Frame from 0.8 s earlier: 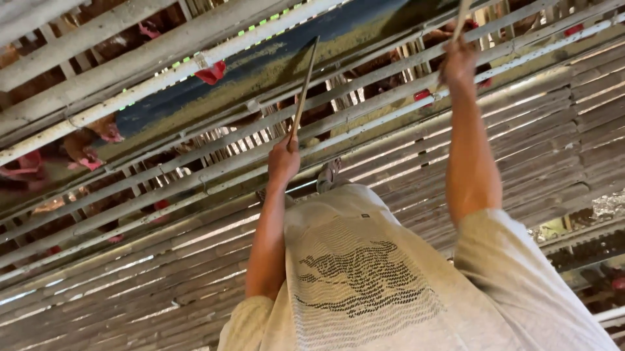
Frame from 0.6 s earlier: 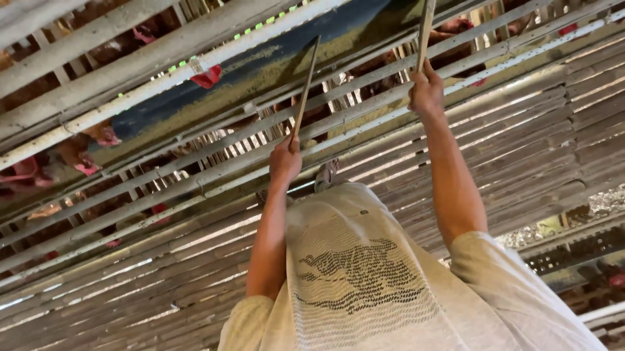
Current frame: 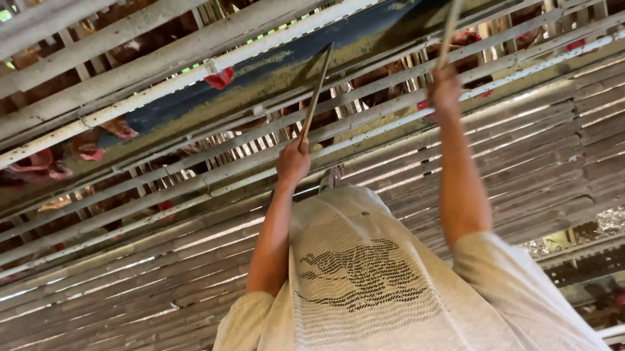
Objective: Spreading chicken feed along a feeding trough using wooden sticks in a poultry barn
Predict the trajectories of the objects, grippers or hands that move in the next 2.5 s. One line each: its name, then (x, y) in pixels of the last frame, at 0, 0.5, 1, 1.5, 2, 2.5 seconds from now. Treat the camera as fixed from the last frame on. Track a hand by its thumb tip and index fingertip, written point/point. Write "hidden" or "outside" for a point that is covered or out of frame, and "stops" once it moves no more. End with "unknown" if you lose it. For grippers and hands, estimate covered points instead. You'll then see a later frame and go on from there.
thin wooden stick: (316, 95) (309, 95) (255, 125) (221, 155) (206, 169) (215, 171)
wide flat wooden stick: (449, 31) (380, 72) (303, 111) (271, 127) (240, 155) (263, 146)
left hand: (304, 139)/(304, 131) (299, 143)/(303, 132) (256, 172)/(259, 159) (225, 201)/(231, 186) (213, 210)/(217, 195) (224, 217)/(224, 202)
right hand: (440, 67)/(432, 66) (388, 108)/(394, 95) (322, 142)/(325, 128) (284, 152)/(291, 136) (262, 187)/(261, 168) (289, 187)/(288, 177)

